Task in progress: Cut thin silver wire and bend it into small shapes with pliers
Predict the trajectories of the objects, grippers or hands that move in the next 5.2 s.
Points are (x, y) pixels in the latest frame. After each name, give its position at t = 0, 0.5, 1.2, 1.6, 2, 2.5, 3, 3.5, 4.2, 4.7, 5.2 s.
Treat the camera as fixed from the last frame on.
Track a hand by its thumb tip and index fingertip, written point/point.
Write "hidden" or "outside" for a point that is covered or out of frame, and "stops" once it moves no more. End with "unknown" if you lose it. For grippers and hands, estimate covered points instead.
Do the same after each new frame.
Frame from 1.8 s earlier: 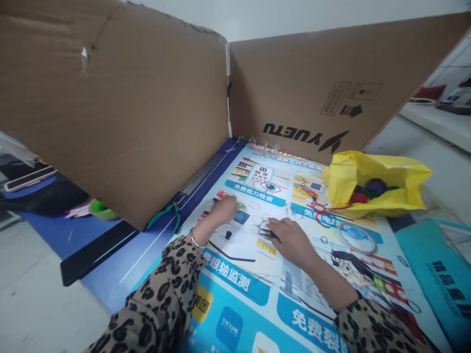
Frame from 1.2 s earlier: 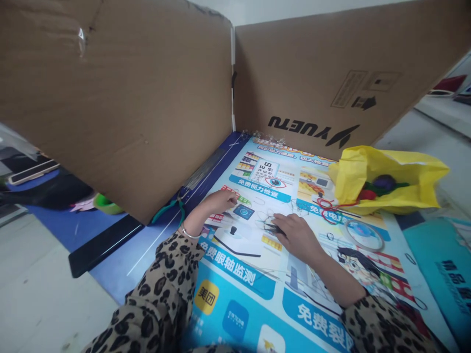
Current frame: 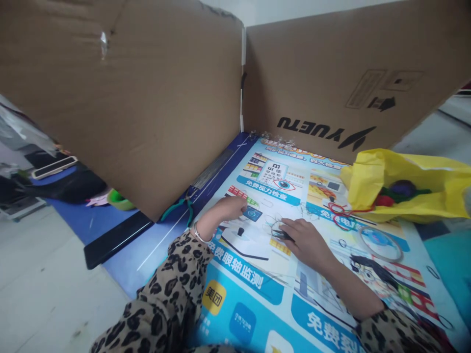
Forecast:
bunch of thin silver wires: hidden hidden hidden hidden hidden (221, 158) (220, 154) (226, 130) (223, 156) (222, 156) (219, 151)
left hand: (239, 213)/(242, 215) (243, 214)/(247, 217) (218, 175)/(214, 172) (214, 174)/(212, 174) unknown

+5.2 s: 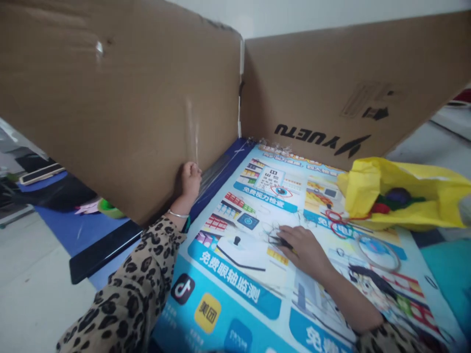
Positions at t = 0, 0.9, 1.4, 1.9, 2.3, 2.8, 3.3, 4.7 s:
bunch of thin silver wires: (216, 157) (207, 145) (211, 157) (215, 170) (215, 173) (224, 170) (233, 170) (255, 189)
yellow-handled pliers: (283, 242) (306, 234) (305, 231) (303, 234) (304, 236) (309, 240) stops
right hand: (282, 246)/(277, 235) (300, 236)/(306, 233) (300, 237)/(307, 236) (298, 238)/(304, 234) (298, 241)/(302, 231) (299, 296)/(290, 293) (255, 299)/(263, 284) (349, 304)/(345, 304)

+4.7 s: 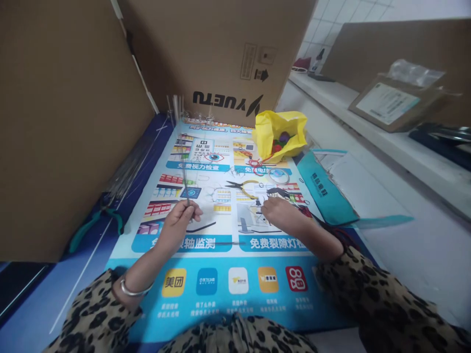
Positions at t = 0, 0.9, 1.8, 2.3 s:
bunch of thin silver wires: (182, 159) (203, 172) (210, 177) (215, 176)
left hand: (193, 208)/(196, 207) (197, 213)/(202, 215) (187, 208)/(196, 203) (192, 211)/(198, 217)
right hand: (268, 213)/(267, 214) (230, 230)/(235, 233) (190, 208)/(192, 215) (191, 206)/(194, 215)

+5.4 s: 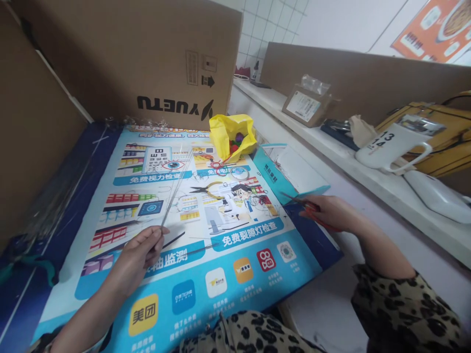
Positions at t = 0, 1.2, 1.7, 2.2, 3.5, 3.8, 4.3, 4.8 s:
bunch of thin silver wires: (174, 193) (189, 205) (193, 199) (196, 197) (206, 197) (211, 197) (206, 205) (199, 207)
red-handled scissors: (309, 210) (192, 228) (179, 236) (179, 236) (209, 234) (216, 235) (213, 229) (206, 224)
left hand: (162, 231)/(167, 232) (172, 210)/(189, 222) (172, 231)/(188, 225) (175, 232)/(190, 223) (190, 222)/(194, 232) (196, 223)/(199, 233) (198, 226)/(200, 234) (197, 227)/(199, 230)
right hand: (301, 213)/(302, 209) (196, 232)/(200, 230) (196, 232)/(196, 230) (195, 231)/(195, 227) (198, 239)/(208, 236) (204, 241)/(213, 237) stops

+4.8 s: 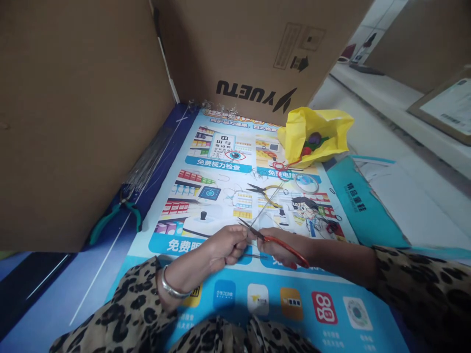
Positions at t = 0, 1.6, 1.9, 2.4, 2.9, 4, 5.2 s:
bunch of thin silver wires: (261, 213) (255, 215) (254, 216) (252, 230) (260, 212) (274, 206) (287, 211)
red-handled scissors: (275, 243) (271, 240) (270, 241) (288, 236) hidden (311, 279) (310, 272)
left hand: (255, 235)/(255, 238) (247, 237)/(251, 239) (248, 234)/(250, 237) (248, 232)/(250, 237) (256, 212)/(249, 217) (266, 214)/(261, 212) (270, 221)/(270, 221)
right hand: (258, 249)/(265, 252) (257, 249)/(267, 255) (258, 250)/(260, 254) (272, 243)/(278, 248) unknown

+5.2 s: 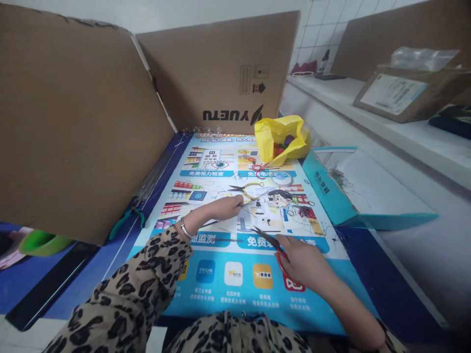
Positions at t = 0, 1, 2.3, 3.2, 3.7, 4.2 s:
bunch of thin silver wires: (254, 199) (220, 191) (204, 199) (225, 196) (237, 215) (246, 216)
red-handled scissors: (280, 249) (278, 242) (278, 242) (263, 249) (253, 244) (253, 245)
left hand: (240, 208)/(242, 209) (215, 208)/(219, 213) (213, 202)/(217, 212) (221, 211)/(223, 219) (229, 223)/(235, 231) (232, 229)/(236, 239)
right hand: (281, 251)/(278, 241) (279, 246)/(277, 234) (279, 245)/(278, 233) (257, 251)/(255, 239) (242, 242)/(244, 239) (242, 245)/(244, 244)

